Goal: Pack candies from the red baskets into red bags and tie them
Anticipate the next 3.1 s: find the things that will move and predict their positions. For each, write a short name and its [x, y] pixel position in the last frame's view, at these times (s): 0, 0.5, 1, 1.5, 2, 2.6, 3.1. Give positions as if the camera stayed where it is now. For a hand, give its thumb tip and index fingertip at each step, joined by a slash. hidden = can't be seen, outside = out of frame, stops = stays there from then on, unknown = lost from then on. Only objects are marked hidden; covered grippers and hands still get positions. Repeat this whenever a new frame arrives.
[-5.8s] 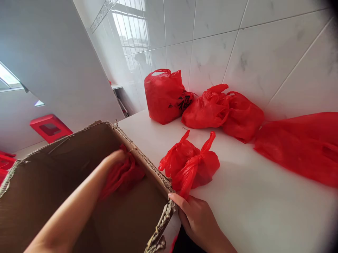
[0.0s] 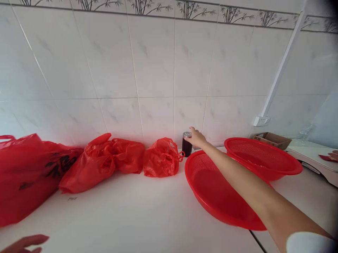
dark insulated tumbler: [187, 146] [187, 146] [186, 137] [165, 207] [177, 243] outside outside
silver tumbler lid: [187, 135] [187, 135] [186, 123] [164, 175] [178, 206] [198, 233] [197, 234]
right hand: [185, 138]/[190, 128] [183, 140]/[191, 130] [183, 131]/[188, 116] [164, 201]/[159, 164] [174, 240]/[173, 200] outside/[177, 222] outside/[181, 218]

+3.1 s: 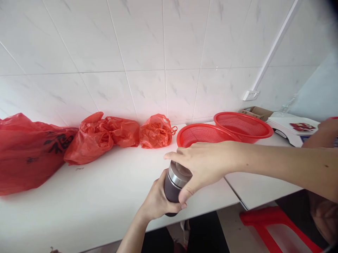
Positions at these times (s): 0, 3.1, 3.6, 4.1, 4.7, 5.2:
dark insulated tumbler: [174, 193] hidden hidden [182, 187] [179, 201] [177, 196]
silver tumbler lid: [180, 173] hidden hidden [218, 160] [184, 175] [179, 169]

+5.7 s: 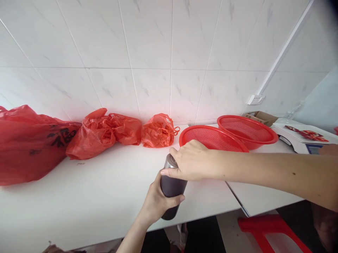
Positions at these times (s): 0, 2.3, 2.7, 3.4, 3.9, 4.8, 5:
dark insulated tumbler: [172, 191] [177, 123] stops
silver tumbler lid: [173, 163] [176, 113] stops
bundle of spare red bags: [158, 131] [158, 131] [158, 131] [160, 142] [156, 135] stops
thin red plastic bag: hidden hidden hidden hidden [175, 140] [177, 172] [175, 171]
left hand: [182, 197]/[174, 176] [157, 169]/[158, 169] [157, 169]/[158, 167] [170, 159]/[162, 144] [163, 145]/[158, 138] [175, 160]/[178, 153] [173, 160]/[179, 155]
right hand: [162, 174]/[173, 160] [168, 113]/[170, 112] unknown

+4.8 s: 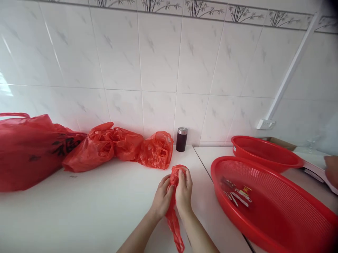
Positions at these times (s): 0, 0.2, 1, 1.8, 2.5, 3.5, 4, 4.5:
thin red plastic bag: [173, 200] [170, 198] [168, 178] [163, 186] [163, 193] [175, 211] [182, 232] [188, 224]
handful of wrapped candies: [236, 194] [236, 194] [236, 194] [236, 194] [236, 194] [236, 194] [230, 190] [218, 177]
left hand: [173, 183]/[177, 176] [170, 183]/[178, 178] [150, 177]/[150, 173] [141, 172]/[141, 168] [141, 188]/[147, 180] [153, 203]/[162, 189] [164, 198]/[170, 191] [167, 197]/[171, 193]
right hand: [181, 170]/[177, 175] [184, 169]/[179, 174] [193, 166]/[195, 164] [195, 194]/[183, 180] [191, 203]/[175, 195] [193, 233]/[179, 191] [234, 208]/[225, 177] [213, 186]/[214, 174]

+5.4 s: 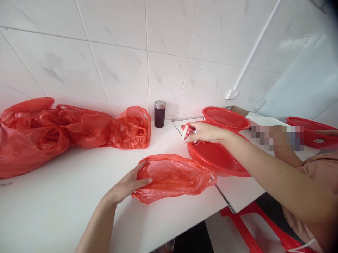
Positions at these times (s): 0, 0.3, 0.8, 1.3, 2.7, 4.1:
thin red plastic bag: [172, 178] [165, 182] [162, 174] [164, 172] [167, 170] [144, 175]
handful of wrapped candies: [189, 131] [161, 170] [167, 169] [167, 169] [167, 169] hidden
yellow wrapped candy: [216, 153] [216, 153] [216, 153] [201, 142] [152, 169] hidden
left hand: [151, 177]/[150, 159] [151, 185]/[153, 161] [152, 185]/[151, 159] [151, 184]/[151, 161] [154, 171]/[148, 152] unknown
right hand: [183, 145]/[181, 138] [161, 182]/[160, 169] [174, 159]/[168, 155] [205, 146]/[199, 141] [203, 166]/[195, 154] [187, 138]/[181, 137]

